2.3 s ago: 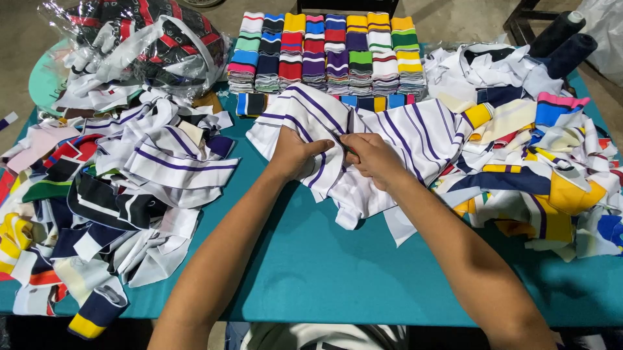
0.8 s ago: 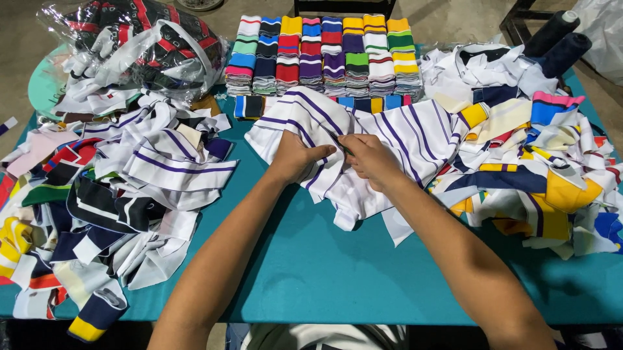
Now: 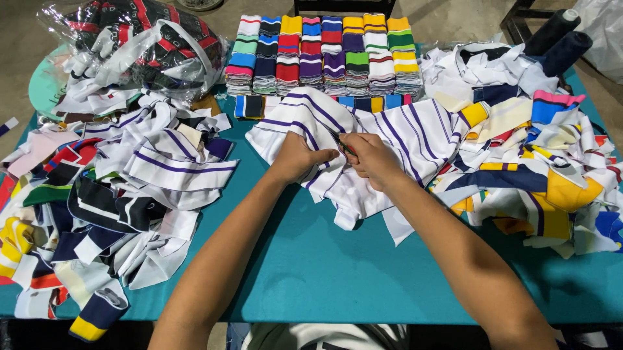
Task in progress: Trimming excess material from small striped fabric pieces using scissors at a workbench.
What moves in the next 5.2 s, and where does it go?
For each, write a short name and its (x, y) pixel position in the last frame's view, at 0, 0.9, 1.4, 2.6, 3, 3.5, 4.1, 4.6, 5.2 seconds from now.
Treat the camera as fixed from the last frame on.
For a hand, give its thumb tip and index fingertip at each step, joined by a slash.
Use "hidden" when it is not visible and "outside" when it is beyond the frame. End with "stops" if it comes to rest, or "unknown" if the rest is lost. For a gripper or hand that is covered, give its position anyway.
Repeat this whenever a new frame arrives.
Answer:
small red-handled scissors: (345, 147) (345, 143) (345, 143) (350, 143) (351, 143) (351, 143) (351, 142) (351, 141) (368, 124)
left hand: (333, 153)/(328, 129) (343, 152)/(326, 151) (345, 154)/(328, 153) (332, 166)/(326, 161) (334, 168)/(323, 133) (332, 170)/(322, 132) (330, 171)/(321, 132) (332, 174)/(323, 143) (342, 161)/(341, 139)
right hand: (341, 136)/(343, 150) (343, 134)/(341, 149) (342, 134)/(341, 150) (344, 130)/(341, 148) (346, 129)/(341, 147) (346, 129)/(341, 147) (345, 129)/(340, 147) (346, 128)/(341, 147) (346, 129)/(355, 118)

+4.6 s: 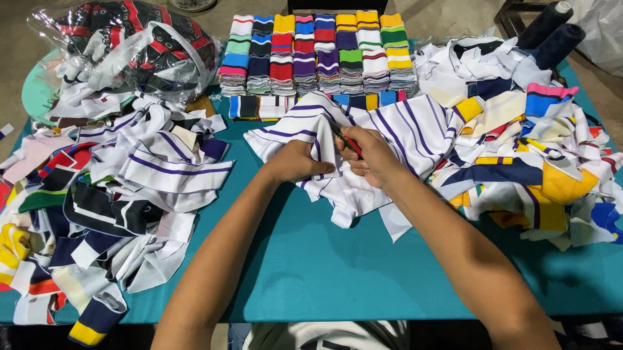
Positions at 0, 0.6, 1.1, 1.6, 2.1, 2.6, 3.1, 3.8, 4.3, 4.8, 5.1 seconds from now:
white fabric with purple stripes: (352, 157) (348, 159) (348, 162) (346, 162) (344, 161) (347, 160) (351, 163) (356, 152) (346, 192) (357, 173) (345, 168)
small red-handled scissors: (346, 139) (363, 122) (361, 121) (357, 128) (355, 125) (359, 119) (376, 110) (446, 64) (377, 142) (490, 53) (498, 55)
left hand: (328, 173)/(319, 142) (337, 159)/(335, 137) (322, 128)/(324, 122) (314, 135)/(315, 136) (318, 135)/(319, 136) (316, 131)/(273, 83) (308, 128)/(315, 114) (283, 119)/(298, 117) (307, 145)/(278, 136) (284, 94)/(282, 102) (268, 70)/(276, 76)
right hand: (340, 127)/(336, 146) (341, 127)/(349, 116) (343, 127)/(348, 133) (345, 138)/(352, 145) (350, 141)/(355, 146) (351, 137)/(355, 140) (364, 118)/(363, 131) (433, 73)/(423, 93) (379, 151)/(372, 143) (453, 70)/(460, 53) (362, 164)/(355, 159)

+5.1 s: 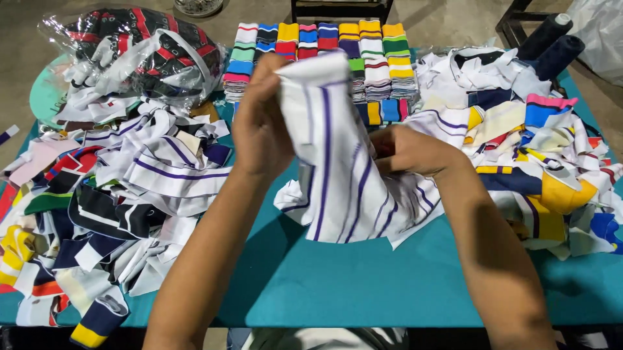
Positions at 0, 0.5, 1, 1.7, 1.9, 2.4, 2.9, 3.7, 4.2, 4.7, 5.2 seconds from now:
white fabric with purple stripes: (349, 175) (402, 114) (386, 176) (308, 142) (284, 131) (316, 113) (356, 134) (357, 171) (368, 139) (370, 149) (362, 141)
small red-handled scissors: (500, 67) (516, 73) (440, 128) (394, 149) (441, 116) (509, 94) (601, 63) (413, 153) (485, 83) (413, 146) (436, 109)
left hand: (275, 80)/(283, 86) (191, 57)/(201, 65) (325, 154)/(314, 149) (163, 57)/(169, 24) (152, 66)/(90, 26) (73, 89)/(37, 48) (186, 39)/(193, 37) (269, 190)/(256, 190) (274, 105)/(264, 104) (296, 132)/(296, 144) (303, 156)/(272, 166)
right hand: (365, 171)/(358, 165) (465, 91)/(482, 77) (430, 143)/(432, 127) (377, 175)/(395, 166) (414, 149)/(411, 128) (598, 51)/(594, 46) (590, 27)/(572, 31) (417, 179)/(430, 172) (474, 92)/(485, 77) (410, 154)/(406, 152) (418, 113)/(421, 95)

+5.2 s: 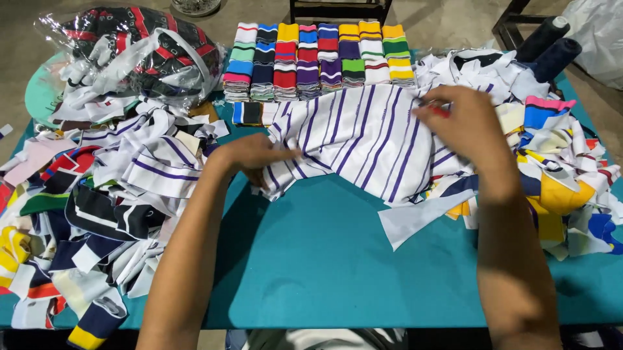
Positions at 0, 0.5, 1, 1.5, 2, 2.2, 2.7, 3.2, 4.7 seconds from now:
white fabric with purple stripes: (362, 141) (366, 145) (369, 141) (377, 136) stops
small red-handled scissors: (435, 110) (413, 138) (391, 129) (358, 154) (343, 175) (345, 165) (337, 166) (343, 173) (346, 170)
left hand: (303, 155)/(271, 166) (310, 147)/(319, 134) (320, 111)/(321, 124) (310, 128)/(304, 142) (318, 143)/(314, 120) (326, 149)/(318, 121) (310, 136)/(309, 146) (321, 146)/(320, 141) (327, 154)/(312, 135)
right hand: (417, 113)/(420, 95) (402, 156)/(397, 148) (400, 109)/(369, 133) (364, 140)/(345, 154) (343, 158)/(327, 177) (349, 154)/(336, 170) (343, 158)/(327, 175) (346, 170)/(328, 174) (347, 165)/(332, 170)

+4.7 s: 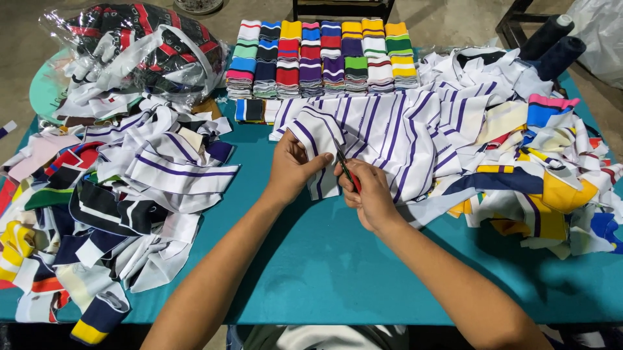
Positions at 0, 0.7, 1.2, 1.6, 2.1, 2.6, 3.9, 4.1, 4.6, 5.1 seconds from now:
small red-handled scissors: (347, 170) (347, 168) (349, 169) (349, 168) (351, 169) (352, 170) (366, 149) (371, 145) (342, 165) (344, 168)
left hand: (328, 154)/(313, 135) (329, 156)/(313, 137) (335, 159)/(319, 137) (335, 160)/(319, 139) (334, 165)/(320, 143) (335, 170)/(322, 144) (347, 156)/(340, 166) (324, 139)/(330, 149) (320, 152)/(307, 124) (331, 167)/(320, 129)
right hand: (348, 165)/(333, 171) (349, 164)/(335, 170) (351, 164)/(335, 168) (350, 162)/(338, 170) (351, 162)/(339, 172) (352, 162)/(342, 171) (347, 157)/(356, 165) (359, 142)/(358, 159) (352, 161)/(331, 170) (347, 160)/(342, 188)

